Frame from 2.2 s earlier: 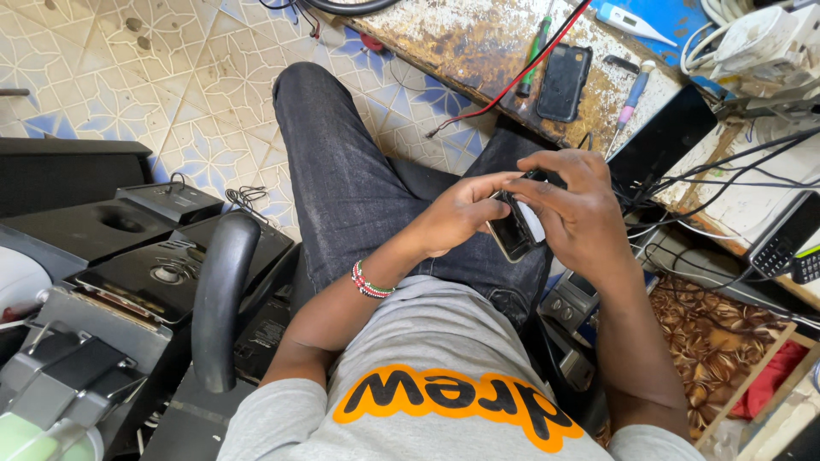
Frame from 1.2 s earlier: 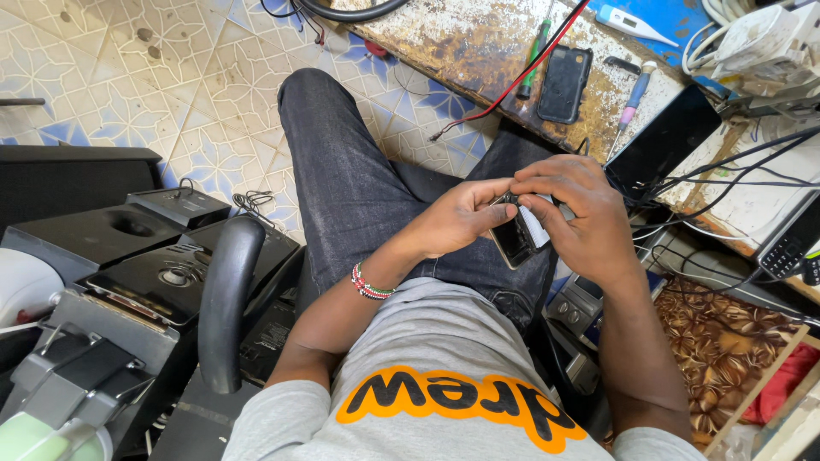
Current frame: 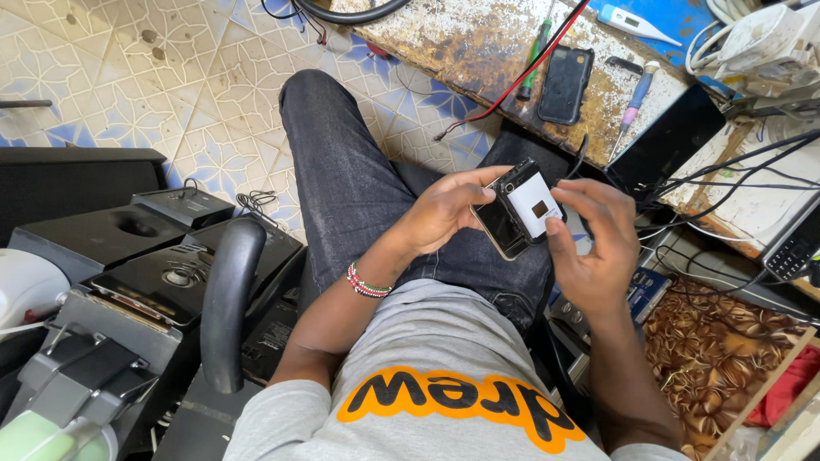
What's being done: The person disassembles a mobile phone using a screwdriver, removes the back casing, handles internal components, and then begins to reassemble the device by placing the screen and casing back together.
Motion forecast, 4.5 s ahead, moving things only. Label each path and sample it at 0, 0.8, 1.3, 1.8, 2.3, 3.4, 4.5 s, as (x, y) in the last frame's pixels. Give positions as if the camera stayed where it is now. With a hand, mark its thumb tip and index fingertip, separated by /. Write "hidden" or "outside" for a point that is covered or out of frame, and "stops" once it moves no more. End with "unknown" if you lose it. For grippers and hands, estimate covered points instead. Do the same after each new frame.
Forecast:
black slider phone with white label: (518, 210) (499, 199) (488, 194) (484, 185) (482, 183) (480, 183) (472, 178)
green-handled screwdriver: (534, 59) (534, 59) (527, 75) (659, 66) (545, 197) (533, 201) (522, 195)
left hand: (500, 192)/(522, 167) (486, 179)/(496, 163) (483, 163)/(502, 152) (490, 172)/(499, 148) (471, 159)/(491, 150) (471, 162)/(491, 156) (464, 153)/(480, 140)
right hand: (554, 214)/(557, 187) (604, 163)/(620, 138) (529, 66)/(516, 62) (669, 69)/(687, 60) (551, 208)/(562, 199) (522, 219)/(549, 204) (516, 206)/(527, 179)

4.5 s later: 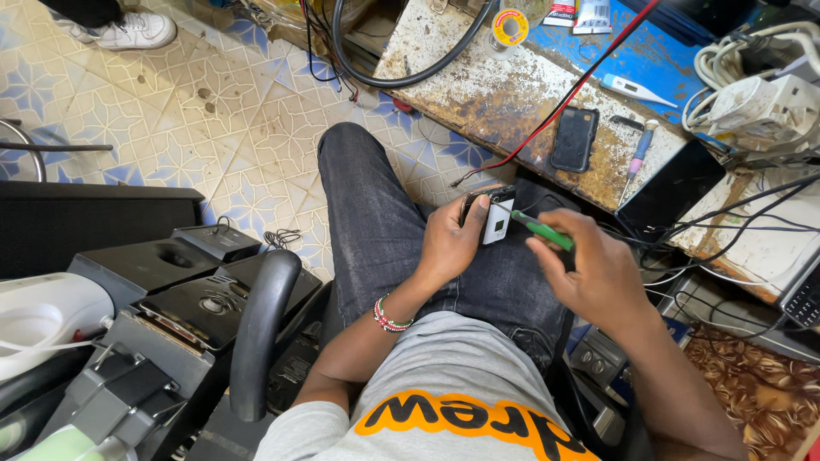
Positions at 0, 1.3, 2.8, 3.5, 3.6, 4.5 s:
black slider phone with white label: (492, 215) (496, 221) (505, 225) (491, 218) (493, 213) (499, 209)
green-handled screwdriver: (538, 228) (545, 230) (621, 191) (548, 102) stops
left hand: (486, 193)/(499, 182) (490, 195)/(504, 184) (501, 200)/(513, 208) (481, 187)/(501, 197) (483, 182)/(500, 206) (475, 180)/(502, 180)
right hand: (533, 240)/(542, 216) (540, 236)/(554, 230) (604, 183)/(612, 182) (543, 165)/(556, 131) (531, 201)/(538, 176) (472, 246)/(536, 178)

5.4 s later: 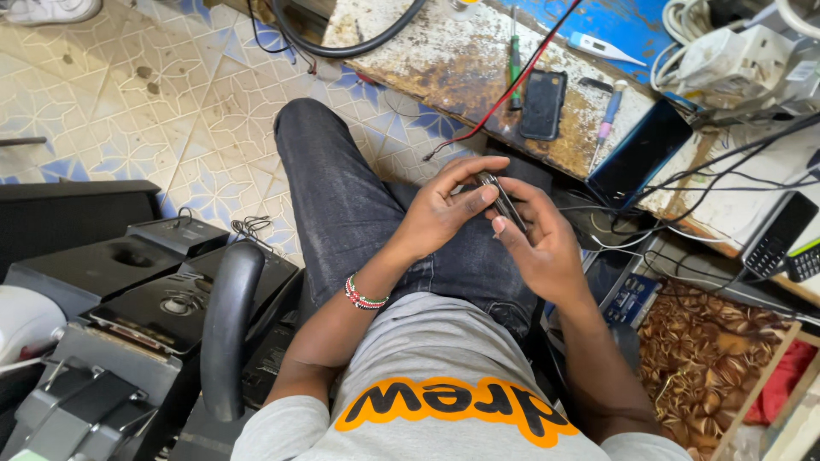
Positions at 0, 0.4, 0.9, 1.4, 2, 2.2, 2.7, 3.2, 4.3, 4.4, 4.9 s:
black slider phone with white label: (504, 205) (529, 188) (518, 189) (520, 193) (514, 188) (512, 186) (509, 187) (512, 189) (516, 203) (516, 202) (460, 217)
left hand: (500, 190)/(502, 156) (498, 184)/(500, 159) (492, 194)/(497, 154) (492, 201)/(497, 161) (487, 192)/(488, 159) (484, 186)/(485, 159) (482, 182)/(486, 167) (486, 183)/(491, 170) (512, 205)/(524, 195) (508, 200)/(520, 191) (452, 169)/(492, 170)
right hand: (495, 222)/(506, 176) (564, 200)/(553, 173) (549, 201)/(550, 161) (555, 195)/(546, 167) (538, 212)/(540, 167) (534, 212)/(539, 168) (538, 200)/(532, 182) (539, 203)/(533, 189) (545, 218)/(540, 197) (546, 219)/(539, 198) (458, 250)/(474, 217)

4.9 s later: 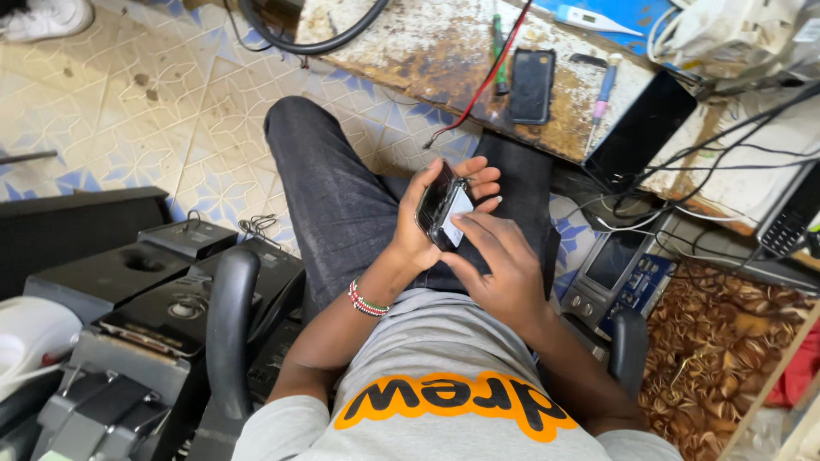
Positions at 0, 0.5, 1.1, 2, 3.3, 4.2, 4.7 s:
black slider phone with white label: (446, 211) (440, 223) (433, 227) (440, 232) (430, 226) (431, 227) (437, 229)
left hand: (437, 162)/(480, 160) (427, 177)/(498, 169) (423, 186)/(503, 170) (435, 191)/(501, 173) (418, 182)/(504, 174) (430, 189)/(498, 167) (432, 190)/(499, 170)
right hand: (444, 246)/(457, 211) (485, 194)/(485, 182) (479, 207)/(467, 194) (474, 208)/(476, 200) (487, 215)/(488, 195) (468, 204)/(464, 188) (472, 205)/(471, 192)

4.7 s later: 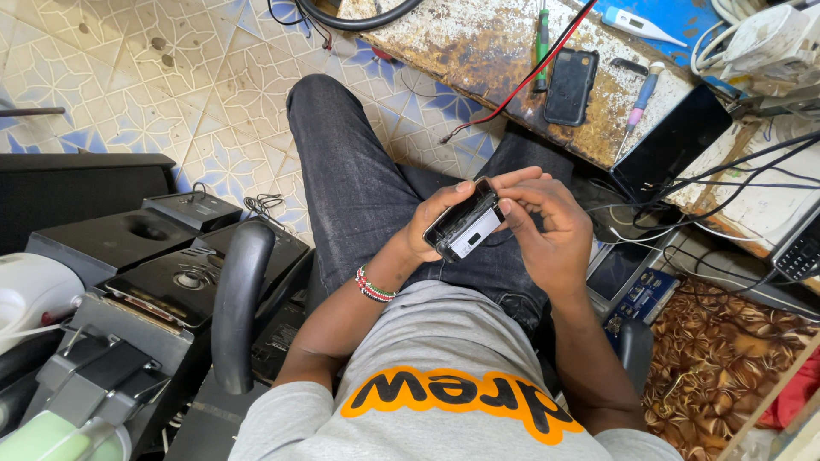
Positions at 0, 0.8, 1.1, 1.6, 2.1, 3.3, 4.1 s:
black slider phone with white label: (465, 222) (454, 202) (451, 199) (457, 195) (453, 191) (456, 194) (454, 199)
green-handled screwdriver: (542, 45) (542, 45) (542, 45) (542, 45) (542, 45) (542, 45) (544, 28)
blue and pink screwdriver: (642, 101) (642, 101) (642, 101) (649, 94) (667, 106) (644, 109) (618, 96)
left hand: (466, 181)/(533, 168) (439, 158)/(519, 151) (435, 166)/(512, 145) (441, 159)/(511, 144) (434, 147)/(505, 140) (443, 149)/(516, 138) (441, 157)/(513, 144)
right hand: (504, 200)/(505, 187) (576, 160)/(576, 151) (581, 108)/(589, 100) (629, 109)/(649, 102) (655, 106)/(666, 102) (633, 109)/(651, 104) (528, 42)/(559, 37)

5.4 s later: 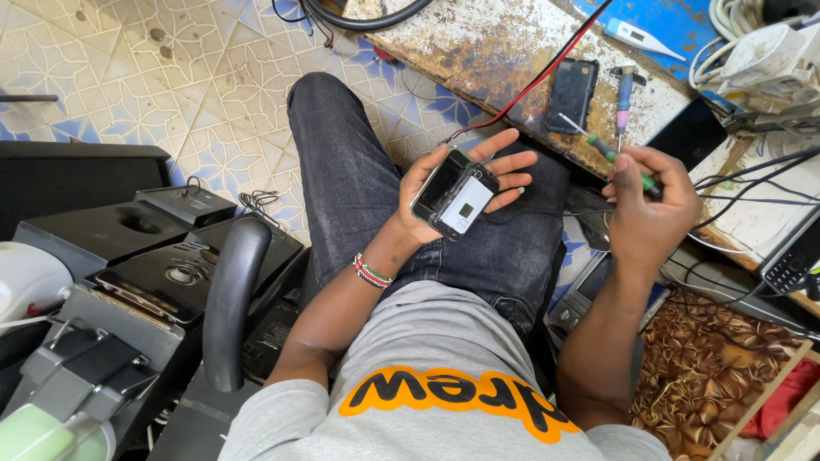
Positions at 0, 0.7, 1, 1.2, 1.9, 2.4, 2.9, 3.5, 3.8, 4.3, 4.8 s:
black slider phone with white label: (455, 195) (452, 200) (451, 201) (450, 201) (449, 201) (450, 200) (453, 203) (445, 198) (437, 198) (440, 197) (444, 198)
green-handled screwdriver: (612, 158) (584, 193) (588, 197) (583, 197) (580, 196) (579, 197) (577, 200) (581, 218) (554, 234) (530, 224) (526, 218)
left hand: (446, 147)/(515, 137) (435, 157)/(524, 138) (432, 156)/(521, 139) (431, 158)/(520, 141) (434, 158)/(518, 140) (435, 157)/(518, 141) (443, 159)/(520, 144) (429, 151)/(509, 135) (413, 150)/(498, 133) (424, 155)/(504, 134) (426, 160)/(504, 134)
right hand: (626, 152)/(626, 153) (585, 194)/(598, 186) (592, 196)/(604, 190) (586, 197)/(597, 190) (584, 197)/(594, 189) (581, 198)/(593, 191) (577, 197)/(591, 190) (587, 220)/(605, 216) (570, 244)/(580, 234) (548, 229)/(548, 221) (539, 224)/(539, 206)

